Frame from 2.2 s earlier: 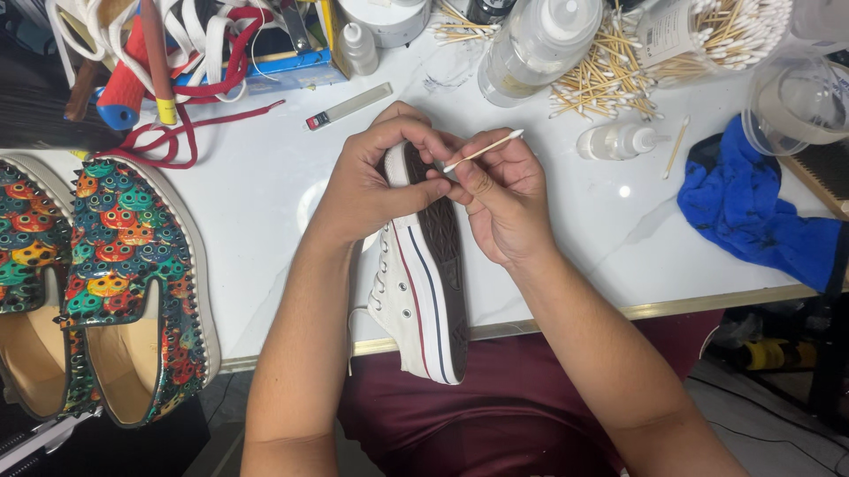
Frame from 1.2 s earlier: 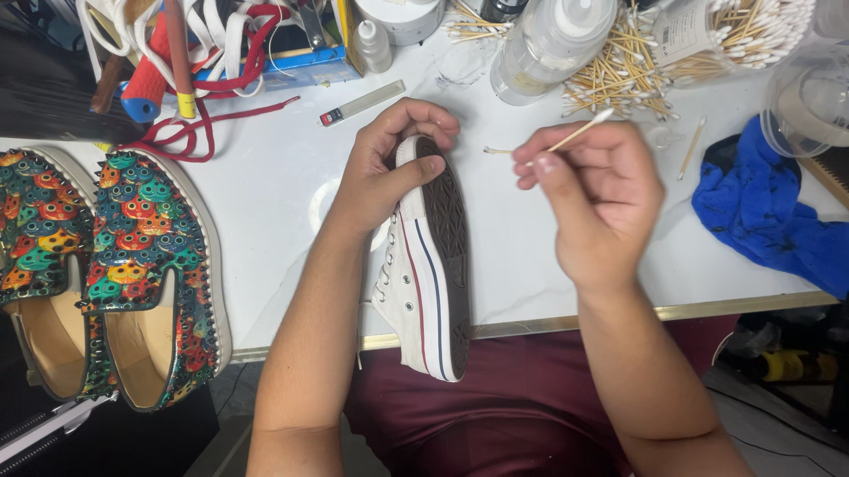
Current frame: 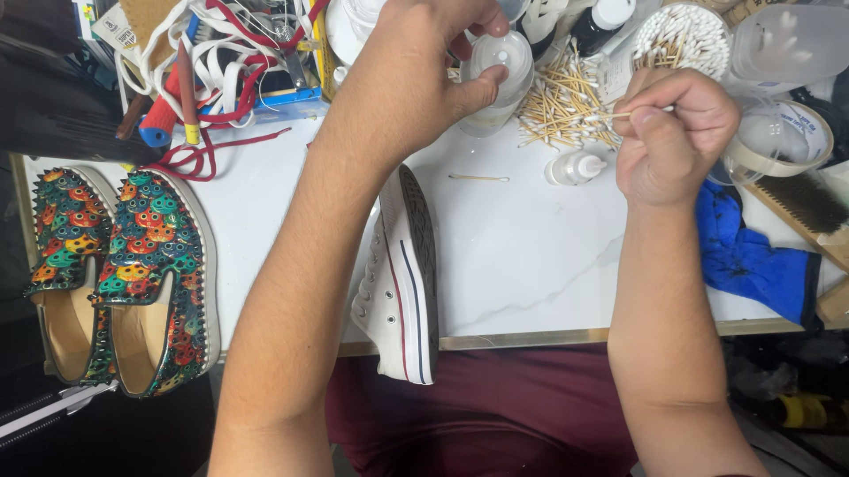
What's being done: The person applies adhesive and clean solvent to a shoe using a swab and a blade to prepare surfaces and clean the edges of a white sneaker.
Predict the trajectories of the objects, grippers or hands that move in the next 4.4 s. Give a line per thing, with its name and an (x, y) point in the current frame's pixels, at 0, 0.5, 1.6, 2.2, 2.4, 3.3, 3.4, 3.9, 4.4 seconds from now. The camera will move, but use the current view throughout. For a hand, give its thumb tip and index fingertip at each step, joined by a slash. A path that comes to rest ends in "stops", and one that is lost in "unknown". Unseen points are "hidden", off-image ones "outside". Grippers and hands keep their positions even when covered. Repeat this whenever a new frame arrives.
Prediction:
wooden cotton swab: (630, 113) (627, 110) (620, 93) (607, 101) (606, 97) (625, 171) (650, 163) (693, 169) (670, 190)
small clear dropper bottle: (574, 168) (574, 168) (574, 168) (574, 168) (574, 168) (584, 176) (605, 166) (644, 165) (637, 175)
right hand: (645, 114)/(641, 121) (636, 108)/(629, 120) (632, 95)/(625, 105) (618, 101)/(614, 107) (618, 99)/(613, 103) (650, 170)/(631, 178) (672, 167)/(654, 174) (717, 175)/(699, 178) (688, 195)/(675, 190)

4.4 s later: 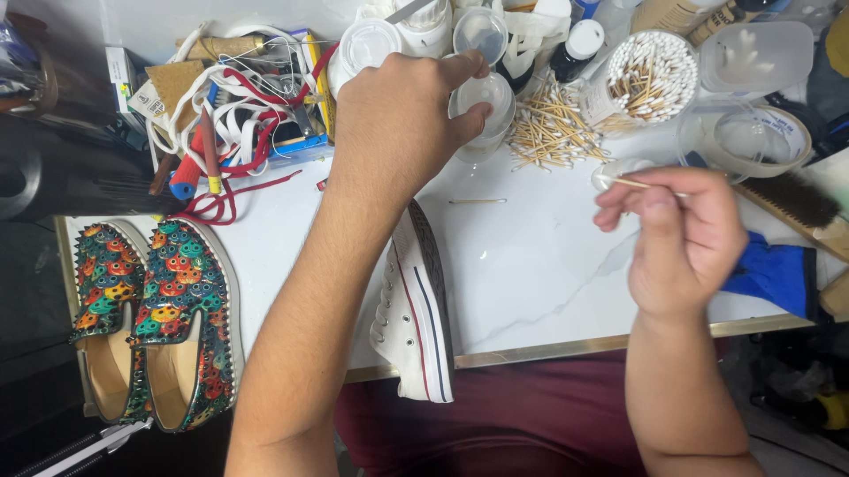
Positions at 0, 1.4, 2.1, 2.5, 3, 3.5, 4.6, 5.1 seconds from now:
white canvas sneaker: (415, 302) (465, 277) (447, 278) (438, 275) (438, 273) (418, 259) (419, 254) (427, 255)
wooden cotton swab: (646, 187) (557, 86) (551, 96) (552, 97) (553, 98) (549, 100) (475, 238) (448, 247)
left hand: (485, 108)/(478, 65) (513, 307)/(463, 160) (487, 283)/(461, 164) (464, 216)/(458, 166) (458, 211)/(451, 165) (388, 194)/(420, 156) (366, 187)/(421, 156) (386, 188)/(431, 163)
right hand: (662, 190)/(652, 187) (547, 87)/(585, 82) (540, 98)/(580, 93) (541, 99)/(579, 92) (541, 99)/(579, 96) (542, 100)/(581, 98) (470, 238)/(485, 225) (439, 249)/(453, 238)

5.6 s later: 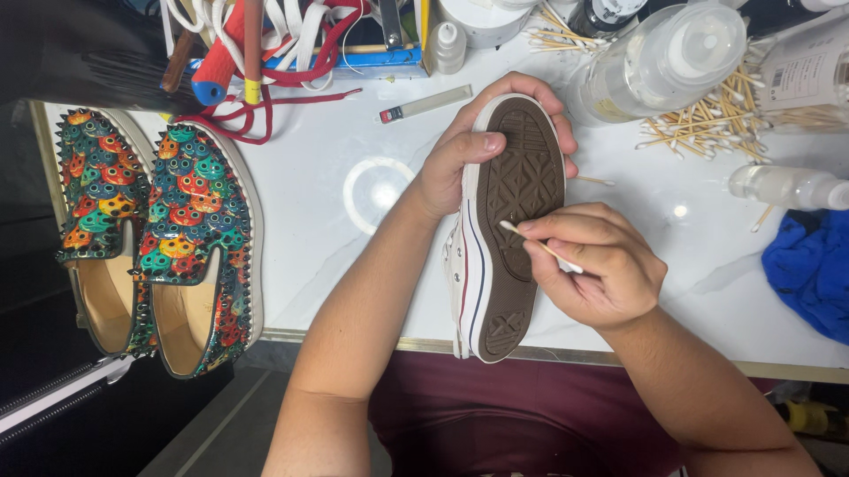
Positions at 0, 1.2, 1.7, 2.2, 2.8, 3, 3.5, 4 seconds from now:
wooden cotton swab: (541, 246) (552, 250) (554, 236) (550, 246) (546, 261) (555, 248) (546, 256) (549, 247)
left hand: (494, 142)/(547, 113) (493, 142)/(548, 113) (487, 137)/(543, 111) (488, 140)/(547, 114) (464, 127)/(533, 112) (461, 125)/(531, 110) (476, 127)/(537, 108) (473, 125)/(536, 109)
right hand: (525, 233)/(558, 239) (536, 237)/(571, 240) (537, 229)/(575, 238) (533, 237)/(571, 240) (531, 244)/(569, 254) (536, 238)/(574, 247) stops

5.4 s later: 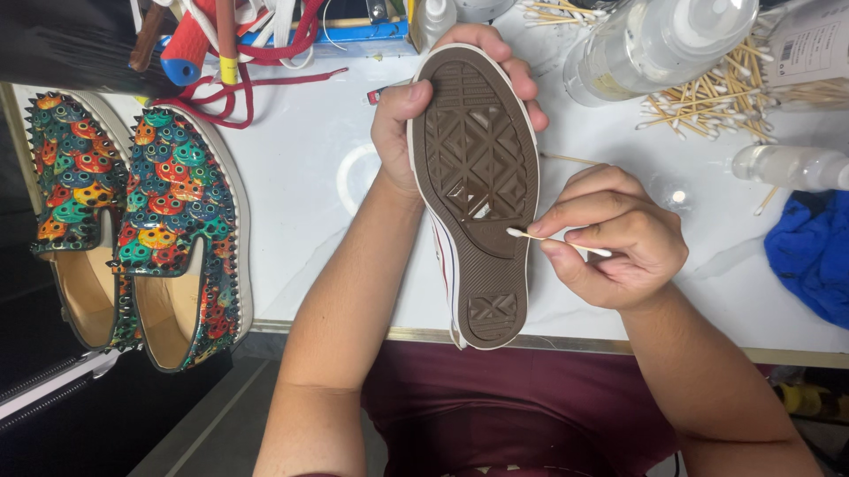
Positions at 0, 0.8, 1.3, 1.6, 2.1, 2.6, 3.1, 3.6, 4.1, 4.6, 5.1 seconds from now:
white canvas sneaker: (475, 196) (476, 200) (488, 200) (495, 195) (494, 196) (496, 198) (494, 199) (484, 212) (477, 210) (463, 221) (457, 218)
wooden cotton swab: (558, 242) (573, 227) (596, 223) (589, 227) (600, 212) (578, 205) (574, 208) (601, 226) (616, 205) (587, 204) (590, 187)
left hand: (419, 88)/(496, 65) (423, 101)/(497, 69) (441, 103)/(511, 75) (455, 94)/(519, 70) (468, 94)/(528, 74) (476, 98)/(533, 75) (474, 101)/(536, 79) (447, 114)/(549, 103) (505, 112)/(519, 71) (494, 106)/(469, 111) (503, 106)/(495, 109)
right hand: (539, 232)/(578, 234) (553, 217)/(599, 225) (581, 212)/(625, 215) (568, 211)/(597, 221) (576, 200)/(592, 197) (559, 202)/(580, 193) (563, 203)/(586, 197) (598, 226)/(629, 210) (618, 207)/(643, 201) (595, 208)/(615, 209) (587, 196)/(613, 190)

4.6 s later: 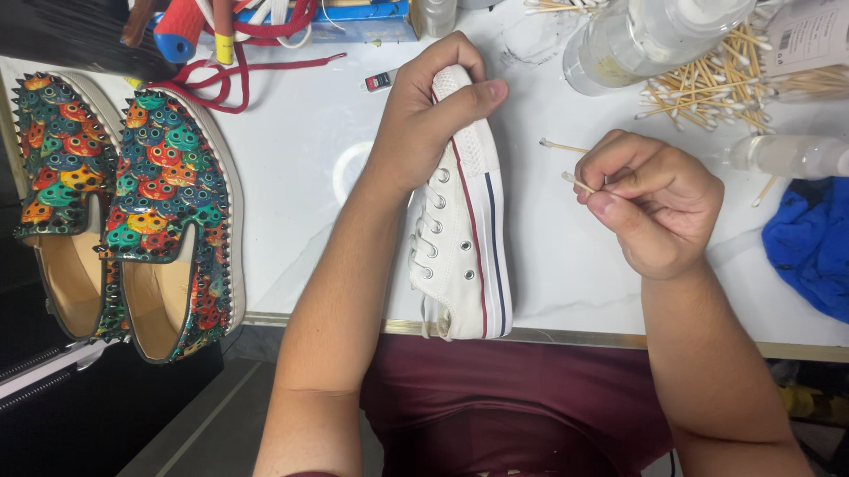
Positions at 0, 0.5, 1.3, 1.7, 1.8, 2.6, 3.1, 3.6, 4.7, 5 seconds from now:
white canvas sneaker: (464, 207) (459, 203) (478, 218) stops
wooden cotton swab: (590, 189) (594, 173) (571, 151) (564, 153) (557, 143) (561, 147) (554, 143) (549, 142) (558, 141) (561, 136)
small clear dropper bottle: (785, 155) (785, 155) (785, 155) (785, 155) (785, 155) (790, 145) (673, 174) (662, 172) (737, 147) (743, 153)
left hand: (499, 89)/(474, 95) (508, 88)/(500, 92) (535, 159)/(548, 122) (530, 156)/(527, 141) (524, 148)/(520, 135) (529, 148)/(521, 139) (523, 146)/(512, 142) (520, 150)/(510, 143) (522, 149)/(513, 139) (526, 144)/(516, 136)
right hand: (599, 194)/(620, 195) (591, 182)/(618, 176) (563, 153)/(598, 130) (558, 159)/(606, 130) (583, 175)/(646, 146) (757, 154)/(828, 136) (631, 195)/(704, 157) (626, 196)/(690, 161) (707, 158)/(786, 136) (727, 176)/outside

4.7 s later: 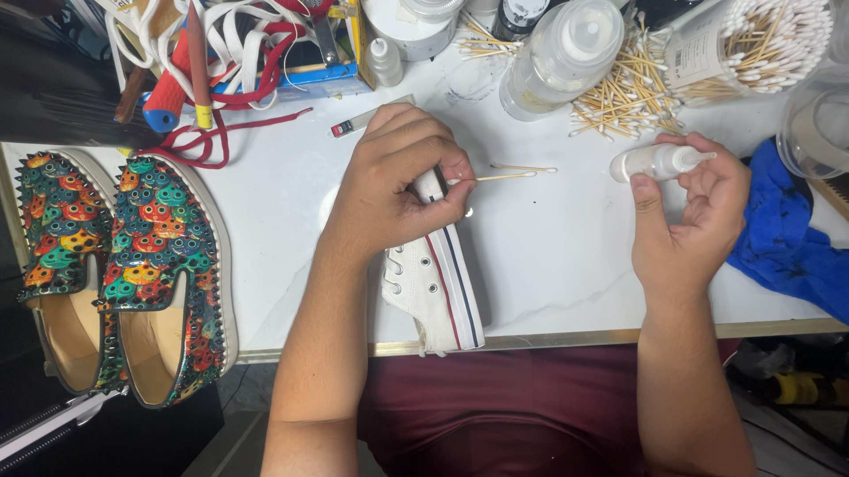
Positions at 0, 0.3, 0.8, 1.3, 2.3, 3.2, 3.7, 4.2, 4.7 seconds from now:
white canvas sneaker: (434, 252) (434, 251) (433, 252) (441, 246) (415, 234) (415, 235) (414, 233) (413, 233) (410, 224)
wooden cotton swab: (492, 178) (493, 174) (494, 176) (577, 139) (485, 202) (475, 211) (474, 213) (477, 224) (478, 238)
left hand: (464, 187)/(453, 181) (466, 183)/(455, 178) (468, 187)/(452, 176) (449, 182)/(452, 139) (437, 161)/(442, 127) (438, 165)/(443, 129) (433, 162)/(439, 128) (434, 162)/(440, 129) (420, 146)/(426, 114)
right hand: (634, 175)/(691, 150) (646, 189)/(736, 171) (487, 201)/(483, 181) (571, 147)/(565, 143) (487, 203)/(486, 194) (482, 207)/(478, 201) (478, 212)/(474, 202) (481, 225)/(475, 217) (474, 235)/(468, 228)

